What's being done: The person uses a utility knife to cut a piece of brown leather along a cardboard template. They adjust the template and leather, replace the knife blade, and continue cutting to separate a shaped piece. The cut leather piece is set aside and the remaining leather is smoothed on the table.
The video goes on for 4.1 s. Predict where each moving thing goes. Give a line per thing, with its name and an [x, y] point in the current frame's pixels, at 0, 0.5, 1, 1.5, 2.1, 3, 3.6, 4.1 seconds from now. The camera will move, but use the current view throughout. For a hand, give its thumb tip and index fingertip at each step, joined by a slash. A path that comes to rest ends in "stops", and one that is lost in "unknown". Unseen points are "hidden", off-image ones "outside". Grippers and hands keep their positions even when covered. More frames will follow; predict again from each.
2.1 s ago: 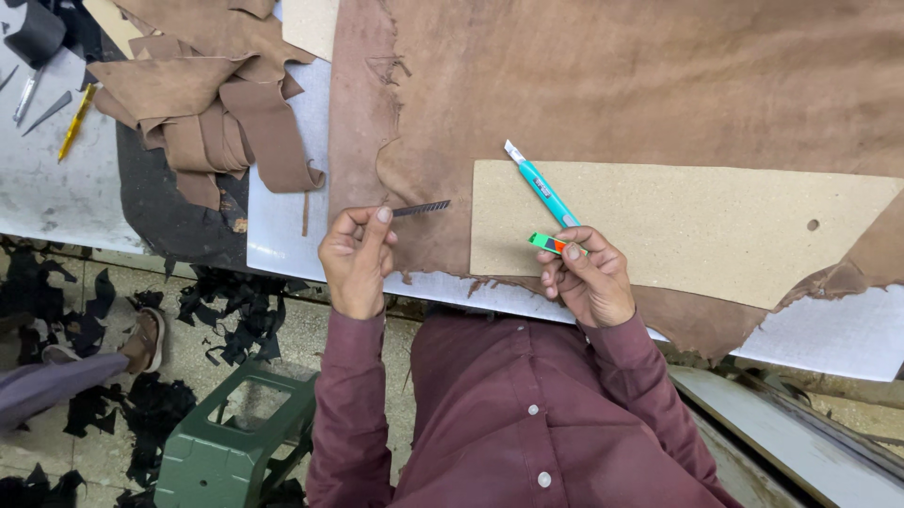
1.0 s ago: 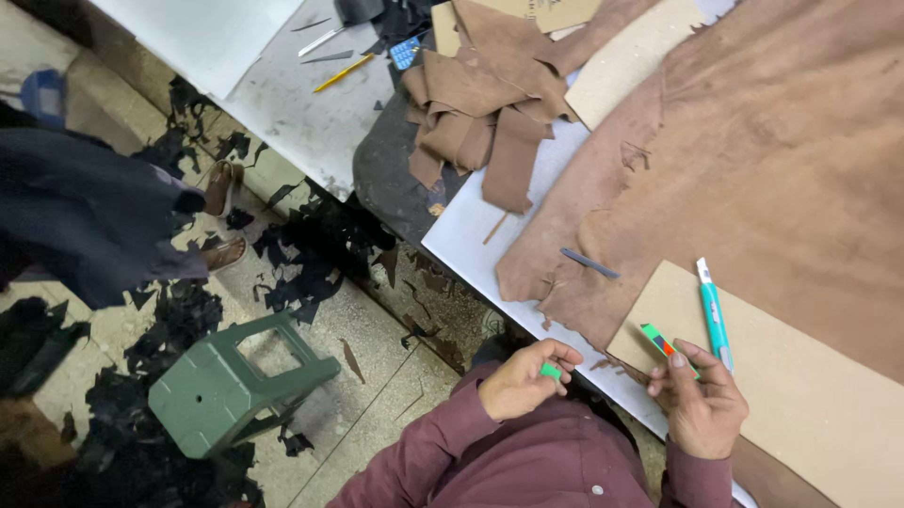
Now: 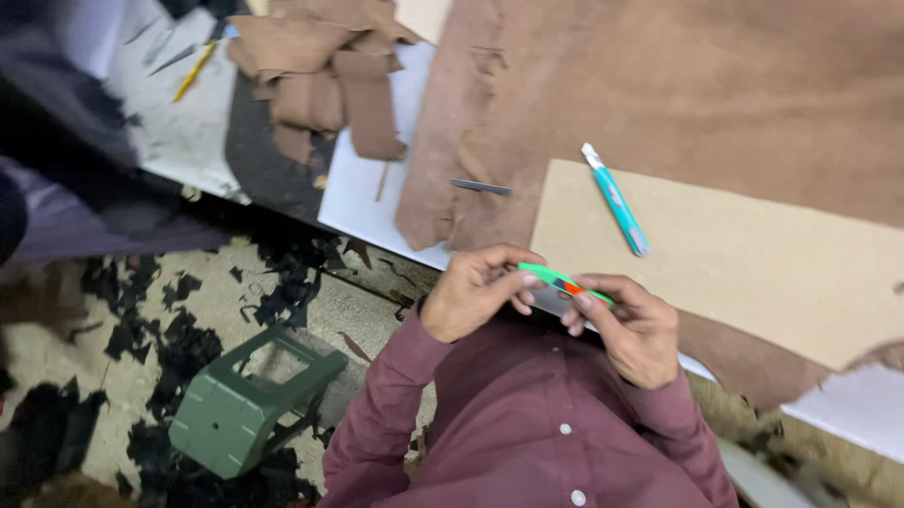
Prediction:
teal utility knife: [616, 200] [616, 200] [616, 200] [616, 200] [616, 200] [616, 200] [620, 203] [546, 243]
green and orange blade case: [569, 286] [541, 271] outside [210, 122] [225, 90] stops
small green case cap: [531, 268] [508, 267] hidden hidden hidden [227, 117] stops
left hand: [526, 276]/[539, 263] [512, 277]/[521, 268] [39, 319]/[37, 316] [206, 127]/[210, 112] [220, 74]/[227, 77] [274, 183]/[273, 181] [531, 270]/[533, 255] [543, 227]/[553, 228]
right hand: [585, 301]/[578, 284] [557, 281]/[549, 264] [537, 250]/[550, 198] [575, 256]/[583, 248] [576, 257]/[583, 252] [597, 264]/[610, 252] [625, 229]/[632, 203] [558, 262]/[549, 241]

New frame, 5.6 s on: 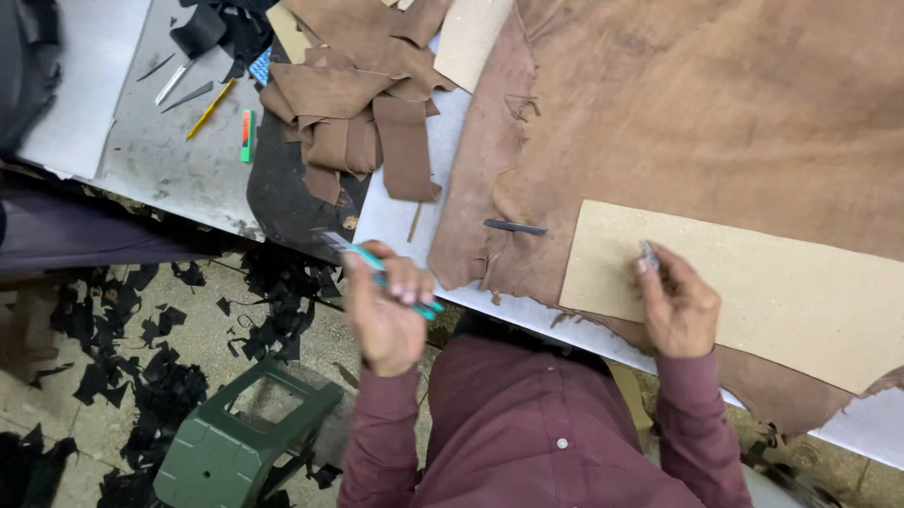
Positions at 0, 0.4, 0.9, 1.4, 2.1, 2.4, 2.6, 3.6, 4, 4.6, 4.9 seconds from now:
teal utility knife: [384, 274] [533, 301] [555, 308] [544, 304] [514, 317] [517, 312] [505, 295] [508, 282] [511, 289] [406, 111] outside
gray knife end cap: [648, 255] [638, 187] stops
left hand: [342, 264]/[379, 257] [512, 285]/[544, 271] [545, 290]/[573, 283] [536, 276]/[566, 282] [494, 287]/[522, 296] [492, 283]/[518, 291] [476, 266]/[503, 270] [525, 283]/[523, 279] [527, 310]/[524, 306] unknown
right hand: [641, 267]/[647, 244] [570, 302]/[561, 280] [573, 285]/[554, 302] [559, 292]/[543, 307] [523, 330]/[506, 343] [526, 332]/[504, 332] [526, 336]/[503, 314] [546, 313]/[533, 286] [616, 288]/[607, 268] [625, 306]/[615, 292] [630, 305]/[621, 288]

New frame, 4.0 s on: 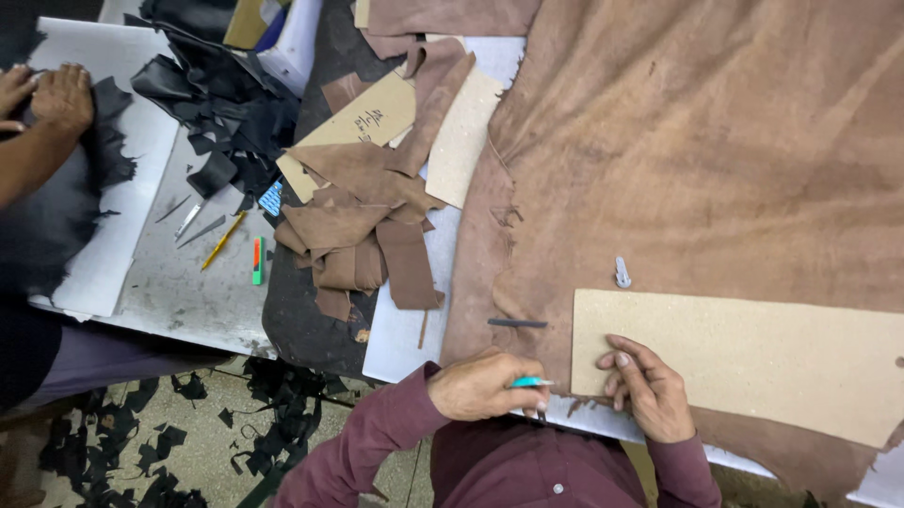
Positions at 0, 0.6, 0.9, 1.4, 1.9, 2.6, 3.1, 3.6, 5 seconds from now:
teal utility knife: [523, 382] [408, 240] [340, 154] [436, 359] [491, 331] [499, 371] [463, 389] [471, 348] [494, 329]
long dark snap-off blade: [517, 323] [517, 323] [517, 323] [517, 323] [513, 319] [541, 364] [495, 351] [493, 312] [553, 321]
small gray knife slider: hidden hidden hidden [648, 373] [634, 393] [653, 374] [531, 367] [520, 341] [572, 349]
right hand: [622, 361]/[609, 341] [634, 375]/[621, 361] [638, 376]/[626, 359] [642, 382]/[640, 350] [634, 401]/[625, 378] [650, 382]/[644, 363] [537, 379]/[530, 357] [522, 351]/[519, 333] [574, 350]/[570, 352]

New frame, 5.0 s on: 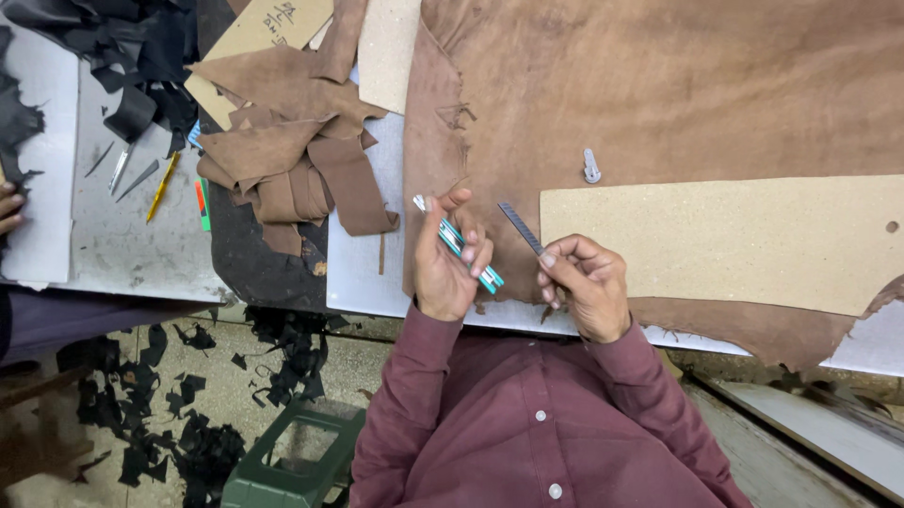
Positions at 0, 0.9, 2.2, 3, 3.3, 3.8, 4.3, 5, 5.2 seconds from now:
teal utility knife: [459, 246] [449, 235] [473, 241] [473, 240] [474, 237] [474, 231] [467, 236] stops
long dark snap-off blade: [521, 230] [499, 277] [476, 245] [469, 235] [470, 228] [466, 219] [459, 220] [452, 204] [451, 202]
small gray knife slider: [545, 257] [529, 301] [507, 288] [495, 275] [491, 266] [486, 256] [481, 259] [477, 251] hidden
left hand: [431, 203]/[466, 198] [403, 191]/[446, 184] [420, 197]/[471, 198] [427, 196]/[468, 216] [436, 201]/[477, 221] [433, 202]/[476, 223] [426, 200]/[470, 222] stops
right hand: [547, 258]/[543, 261] [535, 302]/[533, 307] [518, 300]/[506, 262] [506, 290]/[499, 264] [505, 278]/[510, 260] [497, 270]/[511, 262] [495, 271]/[503, 257] [490, 271]/[505, 263] [488, 274]/[501, 262]

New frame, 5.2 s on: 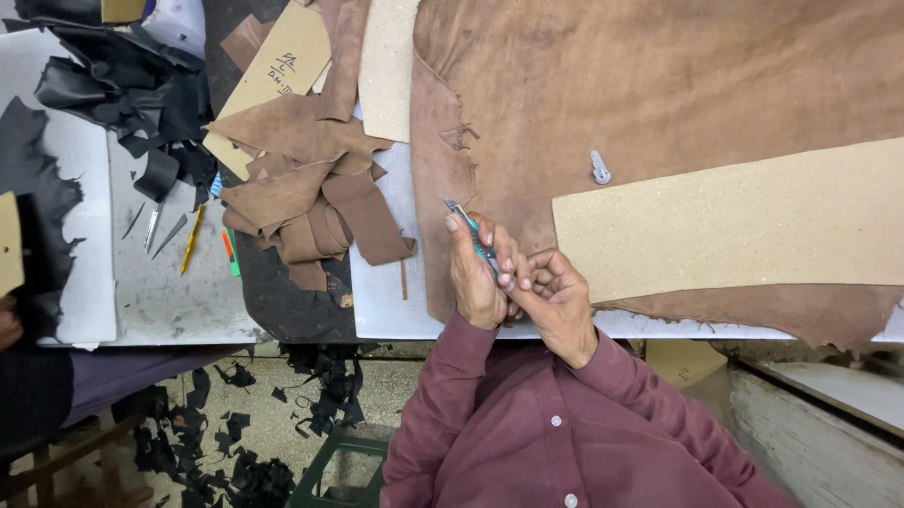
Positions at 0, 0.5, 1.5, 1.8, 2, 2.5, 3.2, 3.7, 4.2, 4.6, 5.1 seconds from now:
teal utility knife: [483, 250] [484, 254] [446, 286] [467, 269] [468, 269] [496, 302] [504, 307] [433, 285] [421, 267] [432, 260] [427, 251]
long dark snap-off blade: [465, 220] [465, 225] [407, 252] [428, 225] [430, 225] [453, 268] [458, 283] [392, 263] [378, 238] [390, 231] [387, 226]
gray knife end cap: [599, 168] [599, 168] [600, 217] [508, 316] [511, 321] [548, 343] [555, 337] [482, 316] [467, 303] [467, 294] [461, 281]
left hand: [441, 221]/[486, 237] [444, 223]/[489, 241] [404, 254]/[440, 269] [423, 224]/[458, 245] [429, 228]/[464, 251] [459, 277]/[496, 289] [459, 292]/[496, 298] [381, 269]/[423, 278] [362, 243]/[405, 252] [378, 233]/[419, 247] [378, 224]/[417, 240]
right hand: [511, 285]/[522, 272] [512, 286]/[523, 274] [593, 229]/[602, 216] [512, 325]/[511, 305] [513, 328]/[512, 309] [552, 349]/[548, 332] [562, 339]/[551, 324] [492, 321]/[486, 306] [473, 305]/[466, 283] [484, 296]/[479, 275] [475, 285]/[475, 270]

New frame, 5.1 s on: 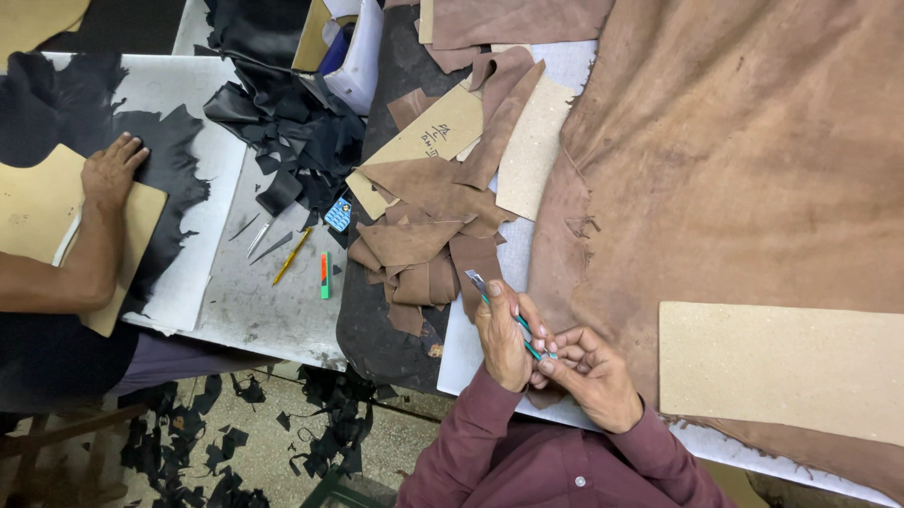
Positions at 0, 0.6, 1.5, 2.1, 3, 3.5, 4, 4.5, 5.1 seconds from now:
teal utility knife: [514, 319] [542, 328] [643, 368] [686, 348] [695, 378] [697, 380] [760, 420] [776, 408] [774, 447]
long dark snap-off blade: [482, 286] [551, 305] [658, 335] [714, 328] [714, 363] [723, 361] [782, 396] [781, 387] [772, 424]
gray knife end cap: [548, 357] [550, 351] [626, 412] [649, 373] hidden hidden [729, 459] hidden hidden
left hand: [485, 285]/[511, 308] [511, 298]/[544, 291] [503, 406]/[496, 409] [557, 404]/[549, 403] unknown
right hand: [550, 363]/[550, 347] [557, 367]/[546, 352] [623, 404]/[614, 382] [650, 365]/[653, 348] [665, 391]/[668, 372] [665, 393]/[671, 370] [756, 425]/[744, 403] [769, 421]/[764, 398] [760, 452]/[770, 435]

